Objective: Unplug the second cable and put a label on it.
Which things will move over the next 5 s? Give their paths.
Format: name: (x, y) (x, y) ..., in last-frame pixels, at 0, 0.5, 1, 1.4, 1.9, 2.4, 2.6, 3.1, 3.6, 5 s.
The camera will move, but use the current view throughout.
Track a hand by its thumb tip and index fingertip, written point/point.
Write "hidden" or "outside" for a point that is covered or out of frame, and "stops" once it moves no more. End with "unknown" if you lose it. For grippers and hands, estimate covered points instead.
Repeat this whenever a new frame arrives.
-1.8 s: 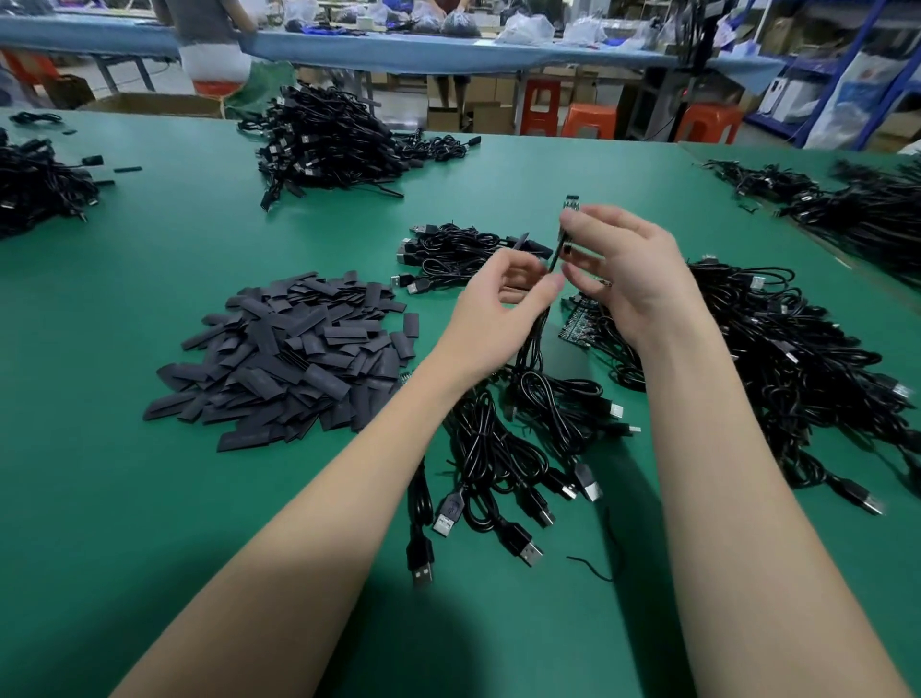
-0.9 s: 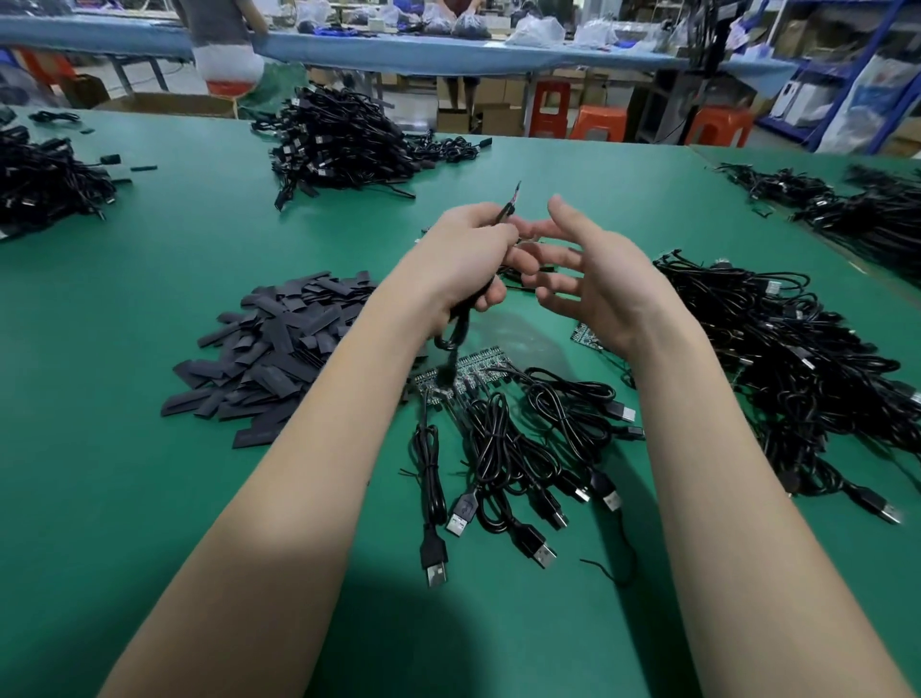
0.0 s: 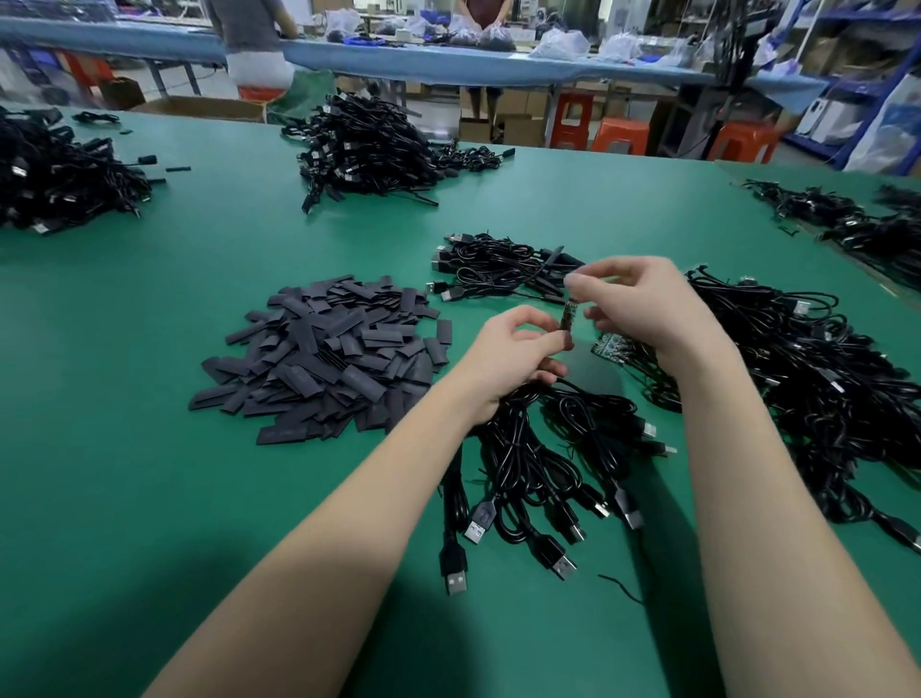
coiled black USB cable: (530, 377) (524, 378) (519, 380) (509, 382) (497, 380) (500, 380) stops
flat dark gray label sleeve: hidden hidden (484, 237) (571, 313) (579, 293) (595, 285) (595, 286) (601, 295) (589, 300) (580, 314)

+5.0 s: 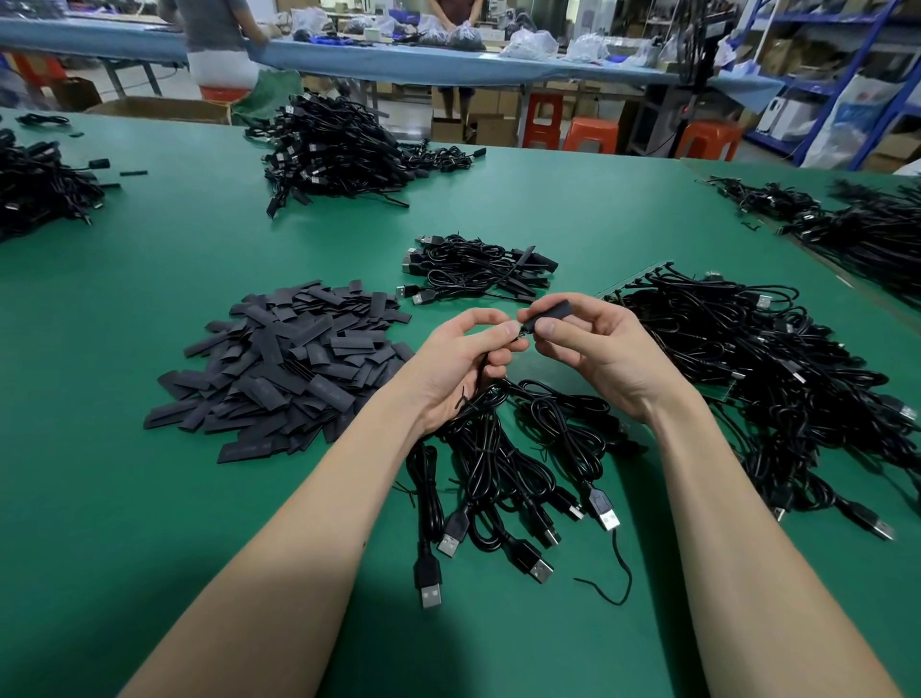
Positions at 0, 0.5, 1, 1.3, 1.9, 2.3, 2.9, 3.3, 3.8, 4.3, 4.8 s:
flat dark gray label sleeve: (548, 315) (558, 313) (558, 313) (555, 314) (551, 317) (552, 321) (552, 324) (542, 313) (528, 301) (520, 293) (520, 294)
left hand: (513, 330)/(511, 324) (532, 335)/(529, 325) (536, 338)/(533, 331) (541, 339)/(529, 327) (526, 344)/(524, 330) (525, 343)/(525, 330) (526, 343)/(527, 330) (521, 334)/(520, 323) (511, 325)/(510, 315) (505, 322)/(503, 314) (504, 321)/(503, 310)
right hand: (543, 326)/(534, 309) (555, 314)/(545, 306) (553, 313)/(544, 307) (547, 316)/(537, 310) (548, 321)/(536, 310) (546, 326)/(535, 315) (545, 334)/(535, 320) (539, 314)/(534, 287) (527, 296)/(529, 272) (517, 293)/(524, 267) (518, 292)/(523, 267)

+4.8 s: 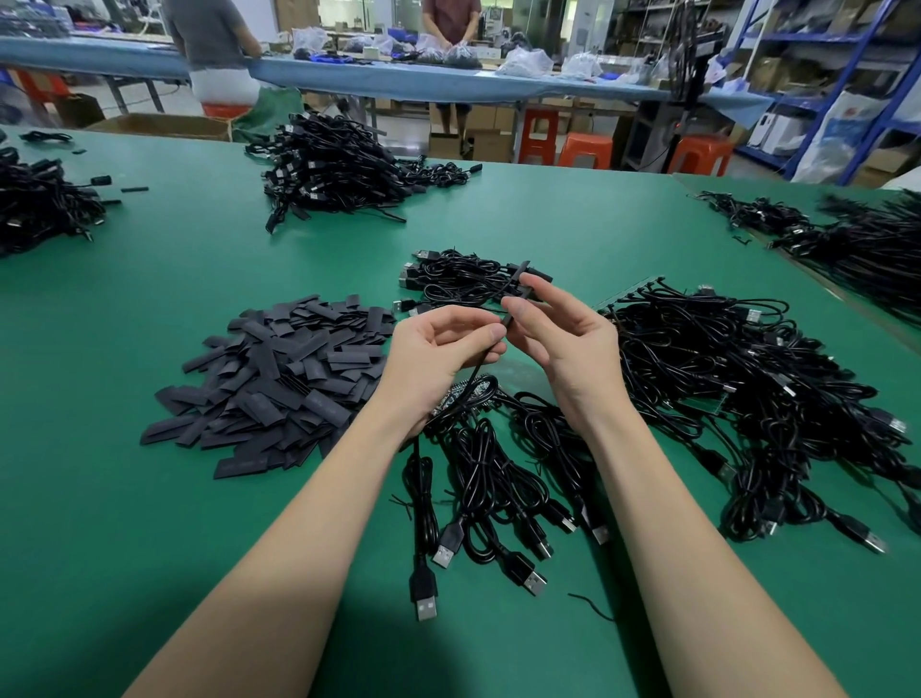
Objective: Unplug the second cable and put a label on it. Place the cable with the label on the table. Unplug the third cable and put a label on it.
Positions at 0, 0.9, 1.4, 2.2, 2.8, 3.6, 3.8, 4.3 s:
coiled black USB cable: (460, 397) (538, 316) (498, 294) (502, 275) stops
flat dark gray label sleeve: (514, 309) (611, 278) (581, 277) (543, 277) stops
left hand: (498, 336)/(498, 325) (478, 311)/(481, 319) (499, 346)/(493, 357) (496, 354)/(491, 362) (459, 326)/(476, 338) (476, 298)/(454, 367) (488, 299)/(461, 365) (490, 290)/(477, 367)
right hand: (511, 308)/(517, 283) (548, 309)/(551, 307) (494, 270)/(509, 277) (433, 311)/(456, 285) (496, 347)/(501, 356) (489, 355)/(483, 347) (500, 353)/(491, 349) (529, 340)/(526, 332)

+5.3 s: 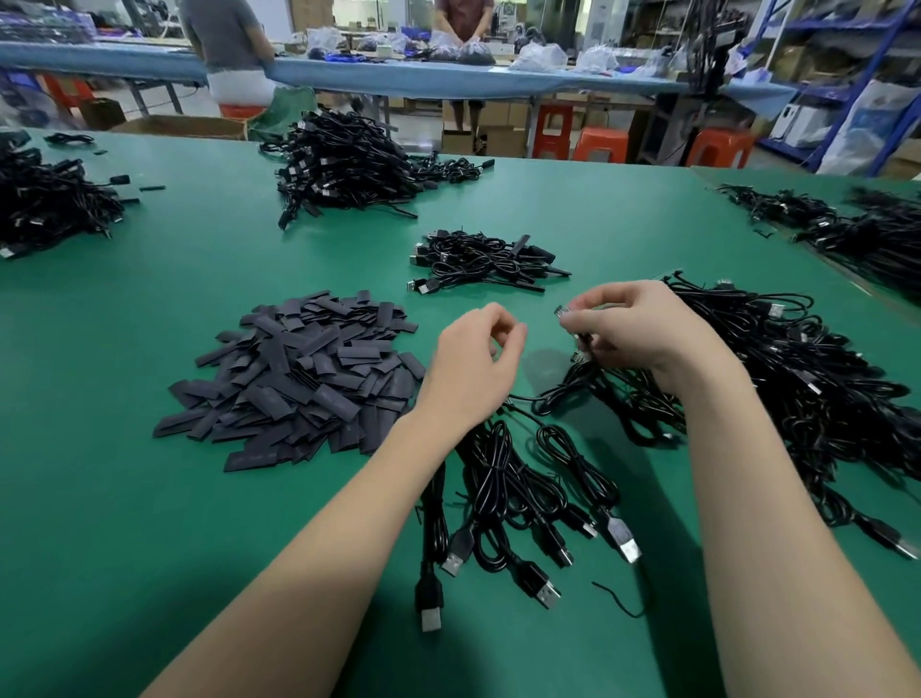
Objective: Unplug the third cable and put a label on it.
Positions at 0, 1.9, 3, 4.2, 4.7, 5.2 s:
coiled black USB cable: (638, 407) (548, 420) (537, 407) (523, 405) (536, 407) (534, 408)
flat dark gray label sleeve: hidden (491, 284) (571, 284) (555, 310) (568, 310) (561, 317)
left hand: (522, 325)/(515, 339) (527, 351)/(529, 341) (528, 336)/(538, 330) (525, 346)/(533, 340) (544, 342)/(535, 333) (544, 347)/(538, 344)
right hand: (559, 320)/(567, 319) (497, 263)/(499, 262) (564, 289)/(566, 275) (545, 326)/(546, 312) (565, 316)/(557, 306) (554, 327)/(547, 322)

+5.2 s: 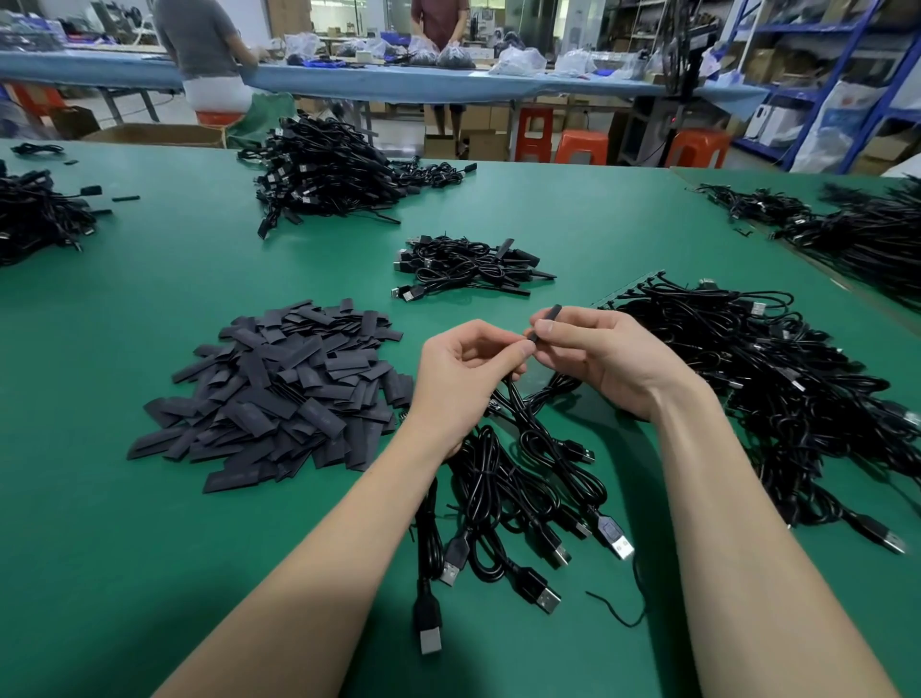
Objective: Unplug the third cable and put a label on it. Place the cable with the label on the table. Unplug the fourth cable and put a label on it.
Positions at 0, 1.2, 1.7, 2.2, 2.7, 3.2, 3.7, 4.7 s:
coiled black USB cable: (521, 414) (517, 404) (506, 383) (506, 269) (496, 264) stops
coiled black USB cable: (558, 387) (558, 387) (558, 387) (558, 387) (558, 387) (558, 387) (536, 384) (556, 420)
flat dark gray label sleeve: (545, 322) (523, 311) (499, 295) (544, 245) hidden hidden hidden hidden
left hand: (529, 352)/(523, 350) (519, 345)/(510, 336) (496, 318)/(490, 318) (463, 317)/(472, 328) (463, 321)/(475, 333) (435, 310)/(450, 336) (466, 298)/(450, 367) (461, 290)/(465, 359)
right hand: (539, 332)/(531, 327) (517, 310)/(516, 281) (496, 380)/(503, 374) (506, 254)/(498, 260) (478, 292)/(478, 295) (483, 371)/(487, 382) (482, 355)/(484, 349) (485, 357)/(476, 354)

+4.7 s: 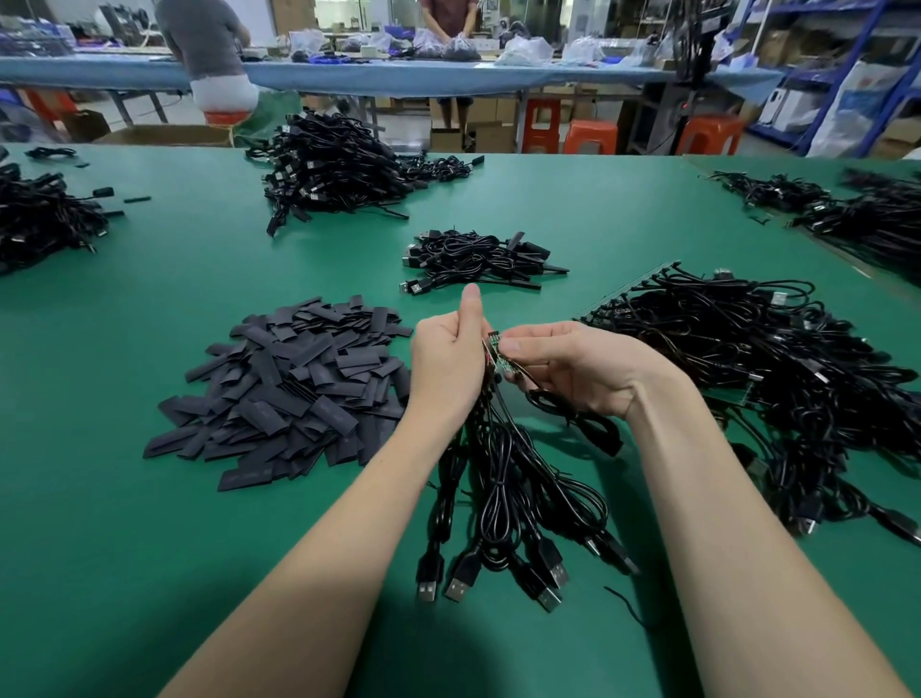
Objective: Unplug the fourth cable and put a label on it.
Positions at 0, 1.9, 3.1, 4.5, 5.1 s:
coiled black USB cable: (576, 417) (539, 401) (520, 393) stops
left hand: (472, 285)/(477, 355) (524, 333)/(523, 334) (517, 318)/(527, 337) (518, 316)/(526, 340) (523, 319)/(527, 345)
right hand: (497, 352)/(489, 349) (480, 280)/(491, 284) (542, 286)/(544, 276) (537, 288)/(550, 279) (552, 288)/(555, 279)

